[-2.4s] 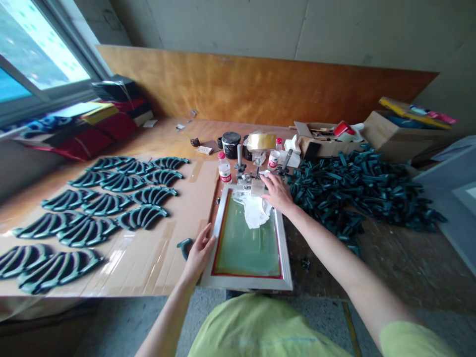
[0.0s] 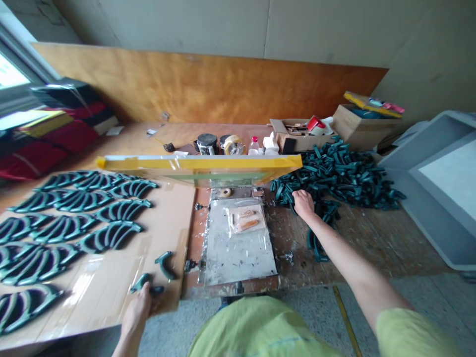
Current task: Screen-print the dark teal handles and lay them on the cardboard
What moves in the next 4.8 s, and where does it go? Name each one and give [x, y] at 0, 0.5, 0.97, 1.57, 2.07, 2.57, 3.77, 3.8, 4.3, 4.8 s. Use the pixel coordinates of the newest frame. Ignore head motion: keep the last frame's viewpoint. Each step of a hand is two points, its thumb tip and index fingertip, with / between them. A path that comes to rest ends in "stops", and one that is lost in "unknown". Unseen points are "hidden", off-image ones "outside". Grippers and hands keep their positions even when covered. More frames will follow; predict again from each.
screen-printing frame with yellow tape: [212, 172] [212, 172] [223, 225] [230, 240] [230, 241] [227, 208] [225, 170] [225, 170] [225, 170] [229, 231]
small ink squeegee: hidden hidden [236, 177] [240, 215] [240, 220] [238, 179] stops
dark teal handle: [296, 199] [244, 218] hidden hidden hidden hidden hidden hidden hidden hidden
dark teal handle: hidden hidden hidden hidden hidden hidden [291, 198] [289, 198] [239, 217] hidden
right hand: [298, 199]/[291, 195] [249, 220]/[244, 219] [261, 199]/[256, 194] [247, 214]/[243, 218] [244, 220]/[239, 222] [261, 180]/[261, 174] [295, 200]/[291, 198] [291, 201]/[287, 198] [238, 217]/[231, 207] [265, 199]/[260, 194]

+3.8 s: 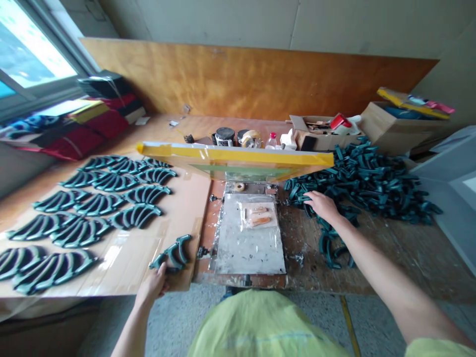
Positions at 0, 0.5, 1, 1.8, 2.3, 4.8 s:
screen-printing frame with yellow tape: [241, 165] [241, 165] [241, 226] [243, 234] [240, 234] [238, 225]
small ink squeegee: [253, 174] [253, 174] [253, 174] [256, 208] [251, 186] [250, 173]
dark teal handle: [303, 198] [251, 213] hidden hidden hidden [152, 278]
right hand: [306, 202]/[302, 198] [250, 212]/[244, 202] [279, 197]/[274, 192] [260, 212]/[257, 214] [254, 191]/[247, 175] unknown

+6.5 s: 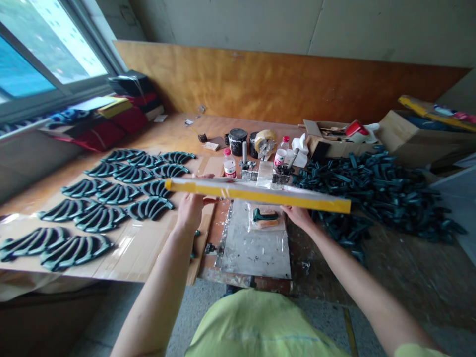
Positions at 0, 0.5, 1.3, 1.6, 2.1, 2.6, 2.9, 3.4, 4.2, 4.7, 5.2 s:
screen-printing frame with yellow tape: [257, 193] [263, 167] [263, 167] [263, 167] [263, 167] [263, 167] [263, 167] [263, 167] [250, 234] stops
small ink squeegee: [266, 173] hidden hidden hidden hidden hidden hidden hidden [263, 185] [262, 199] [260, 211]
dark teal handle: hidden [191, 243] [191, 243] [191, 243] [191, 237] [157, 230] [150, 229] stops
dark teal handle: hidden [182, 249] [182, 249] [182, 249] [182, 242] [148, 229] [141, 229] stops
dark teal handle: [170, 258] [170, 258] [170, 258] [170, 258] [169, 249] [136, 228] [130, 228] [134, 231] stops
dark teal handle: [163, 267] [163, 267] [163, 267] [163, 267] [160, 257] [128, 230] [121, 232] [124, 234] stops
dark teal handle: [265, 215] [237, 235] [156, 280] [155, 276] [151, 269] [120, 235] [110, 237] [114, 238] stops
dark teal handle: hidden hidden [313, 219] [313, 219] [320, 221] [304, 218] [273, 221] [263, 217] hidden hidden hidden
left hand: [200, 178]/[213, 180] [245, 233]/[251, 238] [162, 272]/[172, 279] [164, 269]/[164, 277] [191, 246]/[180, 252] [151, 240]/[144, 236] [150, 235]/[137, 229] [198, 197]/[197, 192] [220, 230]/[213, 219] [219, 231]/[219, 223] [220, 231]/[219, 224]
right hand: [284, 205]/[284, 203] [251, 239]/[249, 237] [309, 218]/[311, 215] [309, 218]/[310, 216] [311, 219]/[314, 220] [302, 222]/[304, 218] [275, 224]/[270, 221] [266, 220]/[260, 213] [268, 193]/[266, 181] [270, 205]/[266, 205] [269, 215]/[262, 216]

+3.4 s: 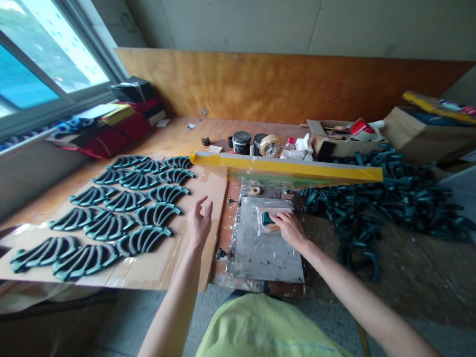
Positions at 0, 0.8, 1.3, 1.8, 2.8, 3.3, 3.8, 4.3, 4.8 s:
screen-printing frame with yellow tape: [283, 174] [262, 239] [260, 238] [260, 238] [265, 171] [265, 171] [265, 171] [260, 237] hidden
small ink squeegee: hidden [271, 188] [271, 203] [270, 215] hidden hidden hidden [273, 183] [271, 214]
dark teal handle: [271, 220] hidden hidden hidden [272, 219] [245, 235] [204, 259] stops
dark teal handle: hidden hidden hidden hidden hidden [350, 241] [284, 220] hidden hidden
left hand: [208, 203]/[206, 198] [231, 236]/[222, 225] [230, 236]/[228, 228] [230, 237]/[228, 229] [230, 195]/[235, 195] unknown
right hand: [275, 223]/[269, 217] [276, 197]/[274, 184] [278, 208]/[275, 208] [279, 219]/[272, 220] [277, 223]/[275, 220] [336, 245]/[338, 240] [292, 225]/[282, 220] [300, 204]/[295, 200] [279, 215]/[273, 216]

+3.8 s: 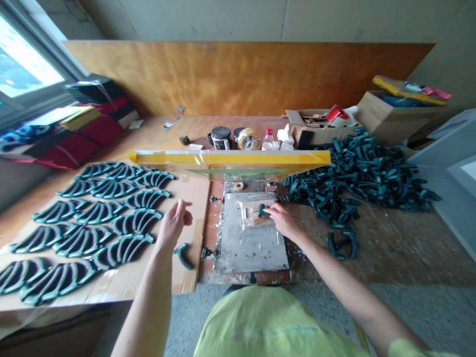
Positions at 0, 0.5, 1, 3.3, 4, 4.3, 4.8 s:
screen-printing frame with yellow tape: [234, 165] [242, 231] hidden [232, 163] [241, 160] [244, 158] [248, 156]
small ink squeegee: hidden [252, 176] [252, 207] hidden hidden hidden hidden
dark teal handle: [266, 212] hidden hidden [170, 267] stops
dark teal handle: hidden hidden hidden [284, 210] [255, 213] stops
left hand: [184, 202]/[191, 207] [191, 221]/[203, 219] unknown
right hand: [274, 216]/[264, 212] [280, 194]/[275, 192] [261, 207]/[255, 209] [287, 217]/[282, 205] [263, 217]/[254, 213] [264, 217]/[255, 213] [250, 186]/[252, 189]

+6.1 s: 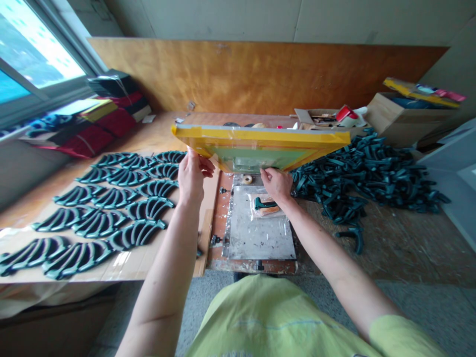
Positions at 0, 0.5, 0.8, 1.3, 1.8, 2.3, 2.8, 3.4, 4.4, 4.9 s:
screen-printing frame with yellow tape: [260, 148] [259, 184] [254, 220] [253, 221] [252, 220] [253, 220] [259, 147] [269, 146] stops
small ink squeegee: hidden [260, 163] [260, 163] [259, 174] [260, 192] [256, 173] hidden hidden hidden hidden
dark teal handle: [266, 204] [266, 204] hidden hidden hidden hidden [265, 202] [262, 202] [171, 260] [186, 256]
left hand: [190, 144]/[207, 163] [193, 170]/[209, 179] [218, 218]/[220, 214] [222, 225]/[220, 218] [223, 224]/[222, 219] [220, 222]/[218, 216] [195, 152]/[211, 158] [261, 229]/[264, 233] [178, 255]/[184, 269] [191, 202]/[196, 210]
right hand: [262, 170]/[264, 177] [284, 185]/[281, 183] [278, 175]/[280, 163] [264, 184]/[263, 181] [267, 204]/[265, 206] [259, 189]/[250, 174] [276, 195]/[276, 190] [270, 206]/[263, 204] unknown

